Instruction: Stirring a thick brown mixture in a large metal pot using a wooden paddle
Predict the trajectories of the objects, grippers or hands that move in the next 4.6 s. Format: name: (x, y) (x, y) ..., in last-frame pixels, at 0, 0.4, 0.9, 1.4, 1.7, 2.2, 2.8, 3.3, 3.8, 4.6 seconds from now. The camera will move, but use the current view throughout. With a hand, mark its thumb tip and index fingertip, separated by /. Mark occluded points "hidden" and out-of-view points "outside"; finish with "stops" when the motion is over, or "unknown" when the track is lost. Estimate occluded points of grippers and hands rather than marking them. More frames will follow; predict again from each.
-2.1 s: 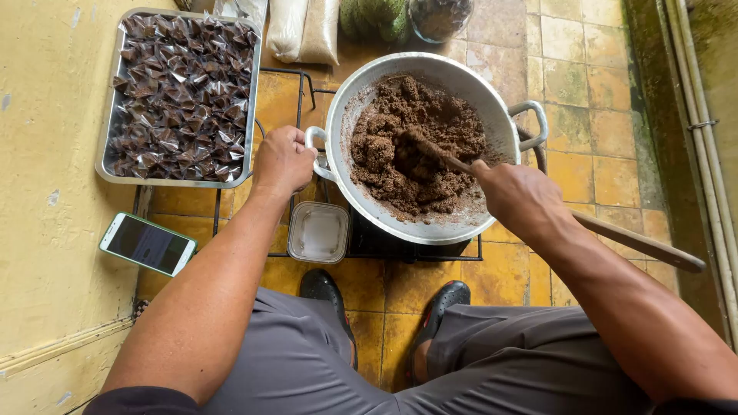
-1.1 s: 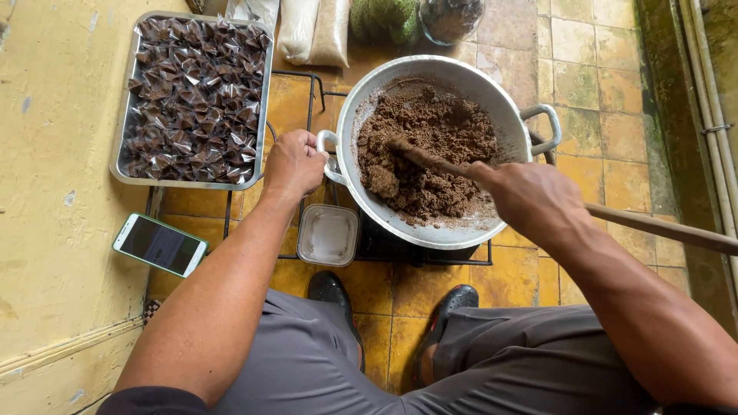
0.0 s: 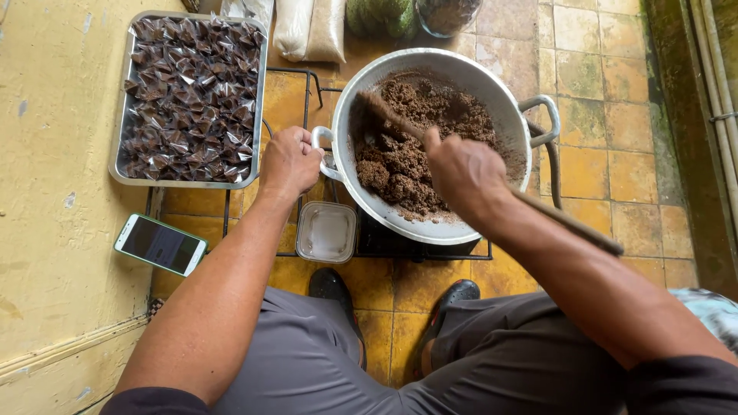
long wooden paddle: (482, 175) (512, 170) (541, 191) (514, 208) (529, 200) (545, 178) (589, 183) (564, 203) (558, 242) (566, 203)
right hand: (446, 157)/(436, 141) (473, 152)/(465, 139) (497, 180)/(476, 167) (476, 192)/(458, 177) (487, 183)/(475, 167) (503, 157)/(495, 150) (553, 160)/(539, 147) (527, 188)/(497, 168) (503, 225)/(479, 200) (529, 189)/(511, 171)

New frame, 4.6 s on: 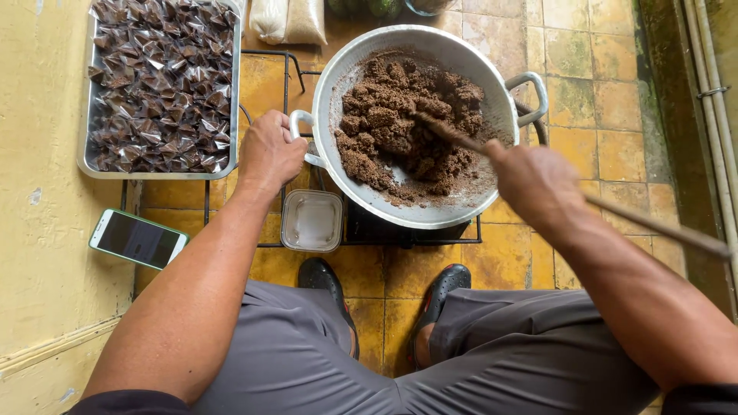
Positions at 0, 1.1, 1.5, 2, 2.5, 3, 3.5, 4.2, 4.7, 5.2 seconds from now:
long wooden paddle: (553, 182) (521, 142) (584, 140) (550, 156) (600, 178) (594, 192) (565, 174) (553, 212) (573, 196) (571, 183)
right hand: (516, 169)/(498, 151) (484, 119)/(475, 120) (545, 120)/(540, 132) (496, 136)/(480, 136) (547, 146)/(542, 158) (546, 166)/(536, 162) (517, 153)/(501, 149) (485, 198)/(484, 193) (513, 202)/(496, 185) (513, 178)/(496, 164)

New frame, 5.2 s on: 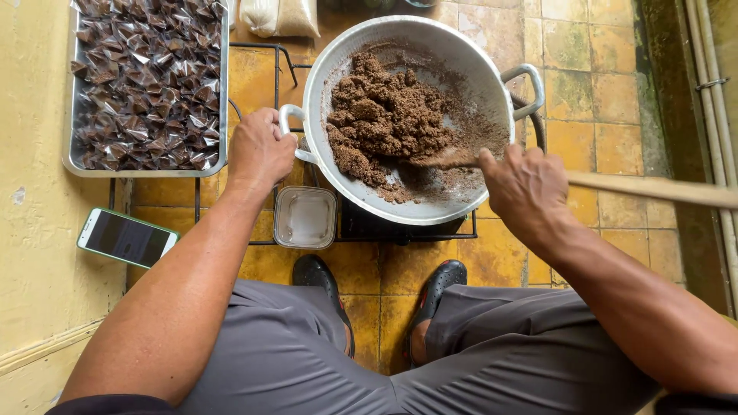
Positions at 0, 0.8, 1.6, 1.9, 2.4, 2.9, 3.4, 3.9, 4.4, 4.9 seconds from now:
long wooden paddle: (567, 178) (578, 161) (571, 168) (568, 206) (555, 218) (514, 194) (533, 181) (550, 180) (516, 140) (549, 157)
right hand: (508, 173)/(491, 158) (518, 149)/(502, 138) (497, 164)/(485, 158) (518, 206)/(499, 200) (506, 208)/(475, 191) (459, 175)/(442, 163) (480, 148)/(477, 160) (489, 155)/(497, 175) (452, 101)/(474, 139) (484, 143)/(509, 154)

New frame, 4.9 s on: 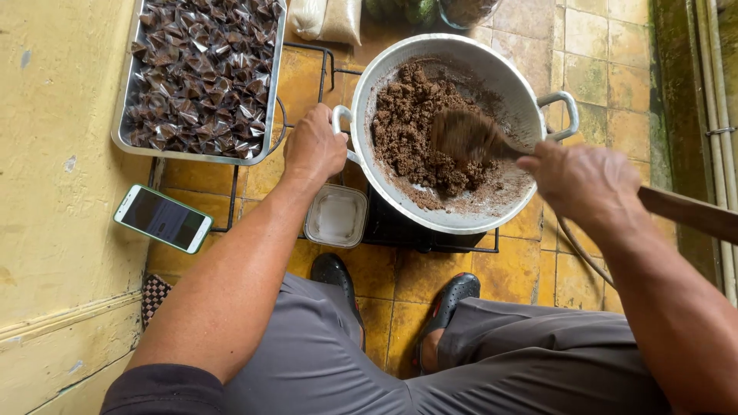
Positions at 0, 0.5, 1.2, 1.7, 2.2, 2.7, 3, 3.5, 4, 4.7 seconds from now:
long wooden paddle: (588, 181) (542, 168) (541, 137) (575, 192) (528, 164) (611, 193) (595, 197) (604, 186) (612, 188) (591, 183)
right hand: (527, 162)/(547, 174) (487, 150)/(493, 146) (499, 122)/(499, 120) (521, 171)/(527, 177) (478, 142)/(486, 149) (570, 176)/(590, 198) (522, 161)/(525, 163) (527, 158)/(530, 167) (559, 165)/(552, 174) (526, 157)/(524, 165)

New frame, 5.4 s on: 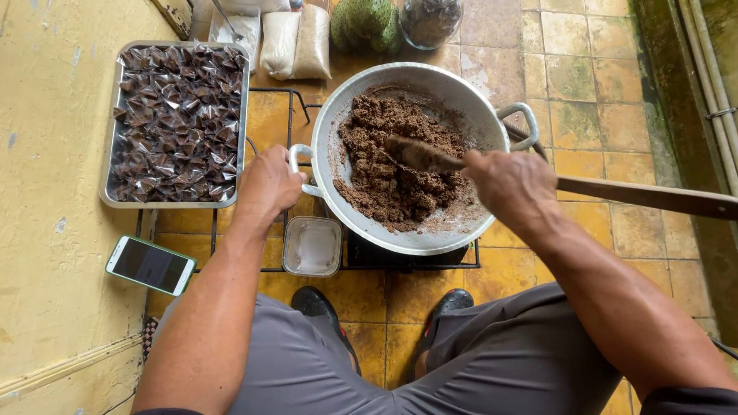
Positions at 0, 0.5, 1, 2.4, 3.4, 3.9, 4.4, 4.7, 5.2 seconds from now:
long wooden paddle: (559, 183) (516, 167) (532, 195) (555, 190) (536, 185) (574, 182) (560, 204) (584, 195) (559, 189)
right hand: (487, 165)/(485, 175) (453, 151)/(454, 160) (453, 180)/(454, 190) (503, 179)/(506, 185) (464, 170)/(468, 175) (522, 162)/(529, 167) (479, 178)/(490, 186) (522, 174)/(540, 197) (477, 158)/(498, 179)

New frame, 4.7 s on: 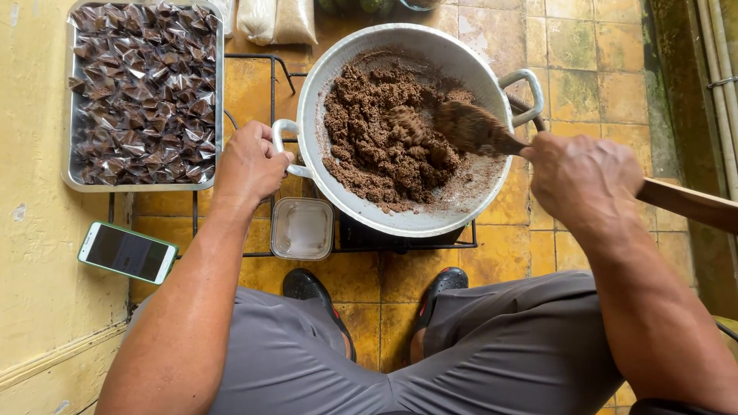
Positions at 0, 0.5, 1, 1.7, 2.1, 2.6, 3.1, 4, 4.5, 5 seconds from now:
long wooden paddle: (594, 173) (567, 166) (590, 185) (563, 192) (538, 186) (552, 181) (580, 196) (567, 214) (527, 197) (549, 164)
left hand: (289, 156)/(277, 147) (290, 156)/(277, 147) (293, 158)/(278, 147) (289, 160)/(277, 143) (288, 163)/(278, 147) (281, 160)/(279, 153) (280, 160)/(292, 144) (289, 157)/(280, 146) stops
right hand: (528, 150)/(546, 175) (479, 133)/(501, 156) (514, 153)/(534, 168) (491, 174)/(509, 183) (454, 177)/(466, 183) (512, 179)/(480, 170) (510, 181)/(494, 167) (516, 209)/(503, 203) (473, 170)/(462, 163) (491, 139)/(480, 136)

